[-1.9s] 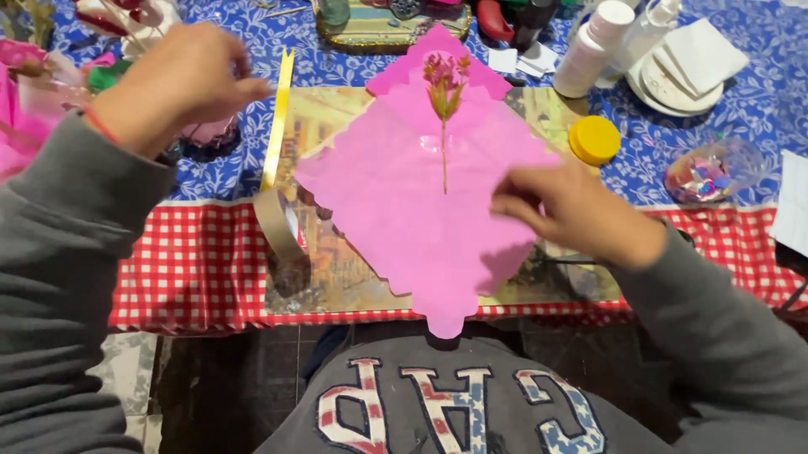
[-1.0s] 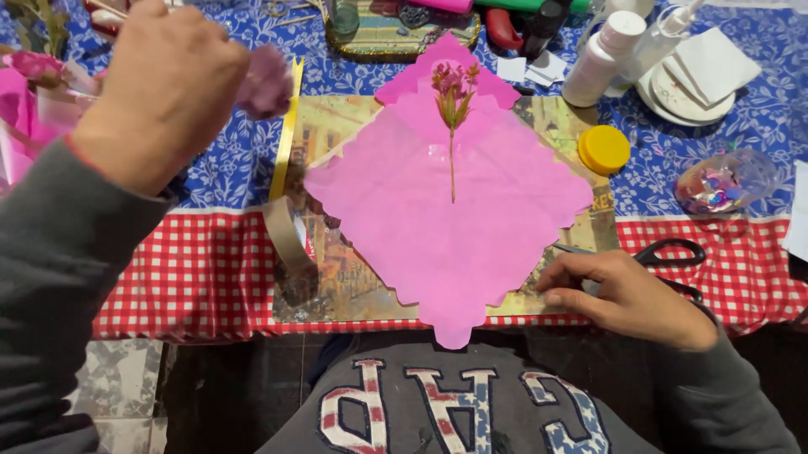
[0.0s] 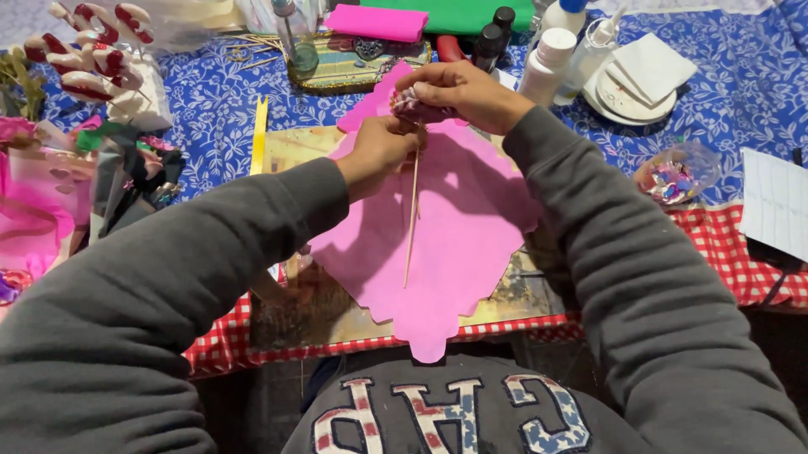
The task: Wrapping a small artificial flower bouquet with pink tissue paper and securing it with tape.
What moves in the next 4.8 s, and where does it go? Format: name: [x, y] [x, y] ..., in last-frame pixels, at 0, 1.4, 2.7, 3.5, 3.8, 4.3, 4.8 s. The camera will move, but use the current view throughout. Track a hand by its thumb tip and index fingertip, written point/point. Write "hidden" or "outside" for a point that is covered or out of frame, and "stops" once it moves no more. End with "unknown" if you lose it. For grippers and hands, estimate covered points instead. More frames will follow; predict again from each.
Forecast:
mauve artificial flower on a wooden stick: [420, 105] [415, 97] [414, 107] [395, 107] [405, 107] [389, 111] [407, 111]
small pink flower sprig with green stem: hidden [390, 110] [389, 112] [367, 118] [371, 120] [375, 132] [381, 130]
pink tissue paper: [423, 221] [423, 221] [423, 221] [400, 218] stops
left hand: [423, 136]/[425, 139] [418, 151]/[418, 150] [419, 159]/[414, 161] [401, 160]/[395, 164] [406, 153]/[396, 162] [373, 139]/[377, 129] [378, 156]/[381, 127]
right hand: [418, 90]/[397, 88] [396, 100]/[391, 88] [414, 123]/[396, 88] [398, 127]/[374, 91] [408, 127]/[388, 92] [395, 129]/[372, 96] [411, 127]/[389, 97]

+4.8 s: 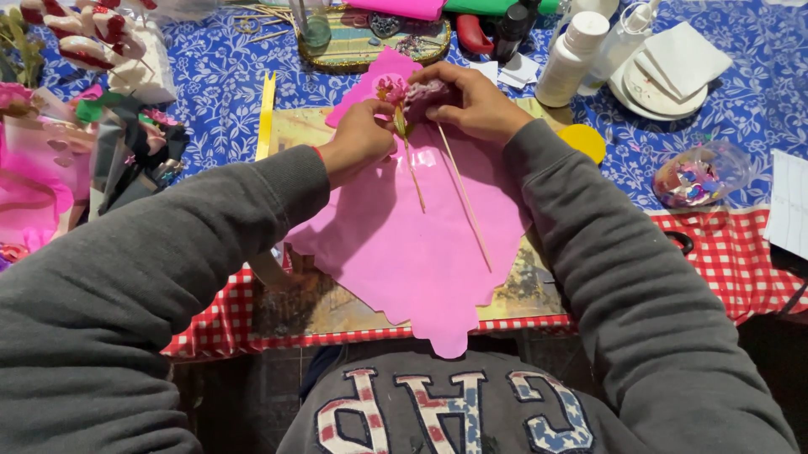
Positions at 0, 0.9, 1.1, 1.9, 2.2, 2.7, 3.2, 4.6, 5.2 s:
mauve artificial flower on a wooden stick: [428, 97] [430, 98] [429, 98] [420, 131] stops
small pink flower sprig with green stem: [398, 116] [398, 119] [398, 119] [395, 140] stops
roll of packing tape: [273, 267] [273, 267] [273, 267] [273, 267] [273, 267] [250, 295] [272, 312] [255, 315] [243, 370]
black-handled scissors: [678, 242] [678, 242] [678, 242] [678, 242] [678, 242] [678, 242] [678, 242] [678, 242] [627, 268]
left hand: [394, 143]/[398, 113] [396, 145]/[390, 110] [395, 138]/[389, 109] [207, 308]/[215, 304] [269, 328]/[256, 309] [291, 335]/[245, 286] [294, 363]/[282, 335] [296, 398]/[303, 397] [273, 390]/[305, 398]
right hand: [431, 115]/[410, 81] [443, 125]/[426, 69] [445, 119]/[429, 67] [557, 223]/[559, 242] [461, 335]/[462, 314] [273, 333]/[265, 308] [281, 372]/[257, 334] [314, 317]/[293, 308] [642, 301]/[644, 250]

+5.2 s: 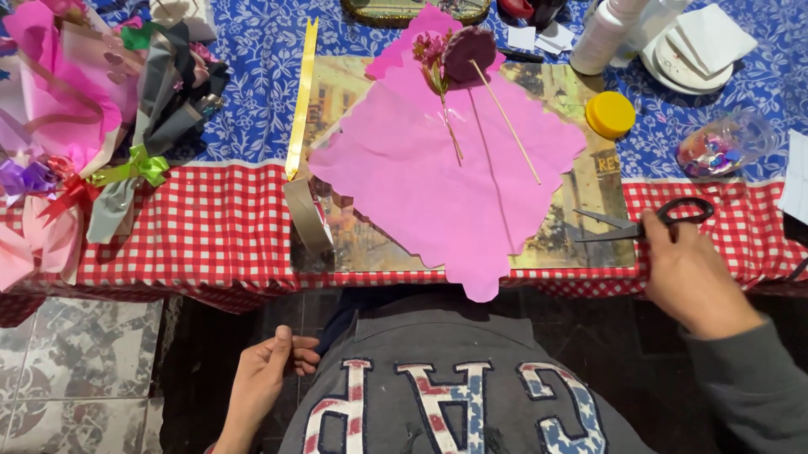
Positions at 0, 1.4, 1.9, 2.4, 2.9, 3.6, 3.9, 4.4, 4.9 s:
mauve artificial flower on a wooden stick: [468, 54] [468, 54] [468, 54] [468, 54] [468, 54] [468, 54] [468, 54] [485, 74] [486, 56]
black-handled scissors: [641, 228] [405, 316] [361, 304] [547, 288] [682, 237] [685, 222] stops
strip of clear tape: hidden [297, 315] [284, 329] [326, 274] [415, 213] [518, 143] hidden hidden hidden
left hand: [283, 329]/[312, 342] [256, 335]/[295, 358] [259, 339]/[294, 366] [286, 321]/[309, 303] [539, 134]/[489, 196] [523, 117]/[479, 173] [449, 101]/[441, 115] [424, 180]/[452, 163] [449, 148]/[457, 123]
right hand: [652, 261]/[658, 214] [431, 336]/[432, 335] [368, 329]/[404, 330] [598, 347]/[548, 257] [680, 267]/[714, 229] [521, 168]/[521, 163] [575, 141]/[600, 99] [473, 175]/[515, 120] [493, 163]/[514, 125]

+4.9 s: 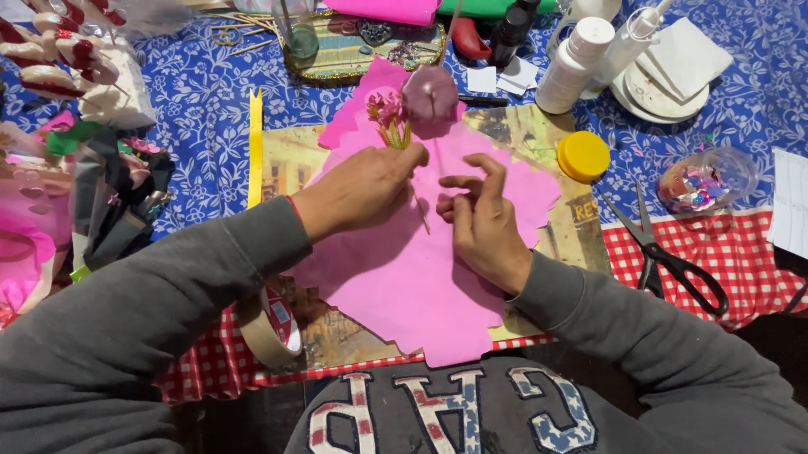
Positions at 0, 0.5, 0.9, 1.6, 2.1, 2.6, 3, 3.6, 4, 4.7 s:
mauve artificial flower on a wooden stick: [431, 96] [441, 91] [442, 98] [421, 97] [410, 99] [404, 93] [402, 90] [388, 92] [391, 92] [400, 81]
small pink flower sprig with green stem: [394, 130] [394, 130] [394, 130] [394, 130] [394, 130] [394, 130] [391, 142] [386, 156] [389, 158] [387, 115]
pink tissue paper: [417, 222] [417, 222] [417, 222] [417, 222] [417, 222] [405, 208] [397, 209] [396, 209] [400, 212] [416, 208]
left hand: [408, 189]/[412, 163] [427, 82]/[446, 38] [422, 121]/[439, 123] [422, 144]/[423, 137] [412, 141]/[410, 137] [412, 137]/[404, 143] [406, 127]/[397, 136] [400, 130]/[394, 143] [401, 130]/[396, 144] [414, 128]/[408, 134]
right hand: [454, 198]/[468, 160] [533, 24]/[550, 2] [442, 126]/[471, 85] [413, 214]/[435, 163] [405, 212]/[425, 163] [414, 203]/[430, 159] [401, 195]/[422, 147] [417, 186]/[448, 139] [431, 179]/[450, 140] [463, 175]/[487, 135]

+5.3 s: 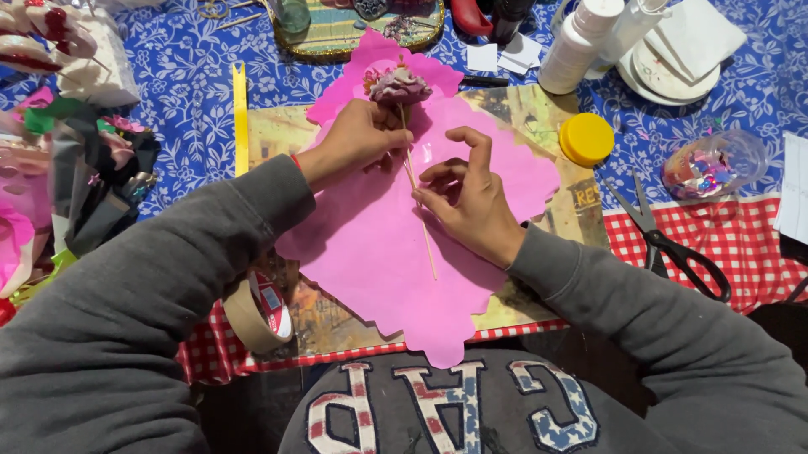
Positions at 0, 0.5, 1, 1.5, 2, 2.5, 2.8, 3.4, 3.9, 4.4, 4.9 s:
mauve artificial flower on a wooden stick: [399, 90] [389, 92] [393, 94] [394, 98] [394, 96] [395, 97] [392, 95] [386, 100] stops
strip of clear tape: [427, 151] [425, 157] [399, 165] [397, 179] [396, 181] [402, 187] [402, 187] [406, 195] [408, 193] stops
left hand: [409, 136]/[404, 144] [404, 139]/[393, 145] [407, 142]/[395, 153] [406, 146]/[398, 150] [405, 146]/[397, 149] [406, 147]/[398, 146] [405, 146]/[392, 149] [399, 200]/[363, 191] [398, 200]/[360, 188] [398, 199]/[360, 189] [395, 193]/[357, 186]
right hand: [420, 194]/[452, 140] [413, 201]/[435, 151] [418, 185]/[417, 189] [417, 169]/[435, 171] [405, 181]/[430, 179] [404, 182]/[442, 170] [403, 184]/[449, 168] [412, 183]/[452, 172] [413, 185]/[452, 183] [414, 184]/[453, 182] [418, 178]/[456, 183]

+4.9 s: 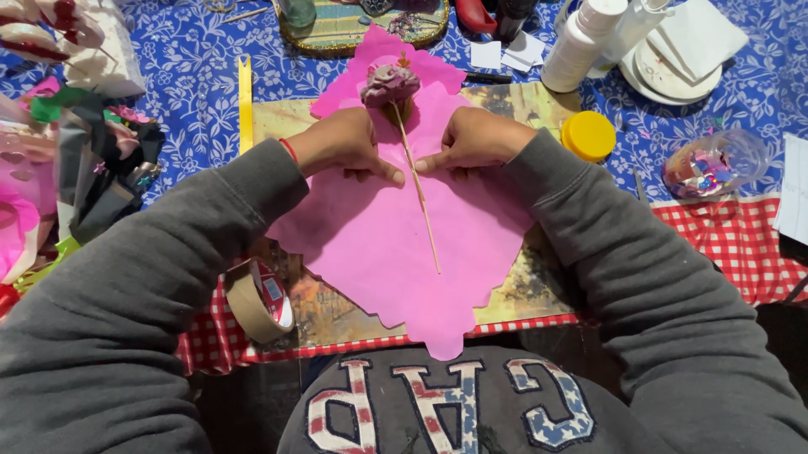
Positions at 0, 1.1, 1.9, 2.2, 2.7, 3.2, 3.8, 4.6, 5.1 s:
mauve artificial flower on a wooden stick: [390, 87] [391, 80] [380, 74] stops
pink tissue paper: [408, 199] [411, 193] [403, 176] stops
roll of packing tape: [260, 300] [260, 300] [260, 300] [260, 300] [260, 300] [260, 265] [265, 369] [272, 251] [255, 269]
strip of clear tape: [412, 174] [404, 155] stops
left hand: [397, 183]/[359, 176] [403, 138]/[385, 142] [365, 222]/[364, 194] [432, 255]/[402, 186] [371, 344]/[336, 355] [250, 311]/[234, 291] [299, 366]/[290, 338] [312, 363]/[308, 360] [300, 385]/[298, 386]
right hand: [420, 169]/[458, 174] [428, 272]/[442, 260] [452, 254]/[446, 242] [451, 234]/[446, 224] [456, 231]/[449, 223] [296, 308]/[286, 263] [313, 417]/[294, 388] [289, 260]/[271, 233] [296, 285]/[263, 237]

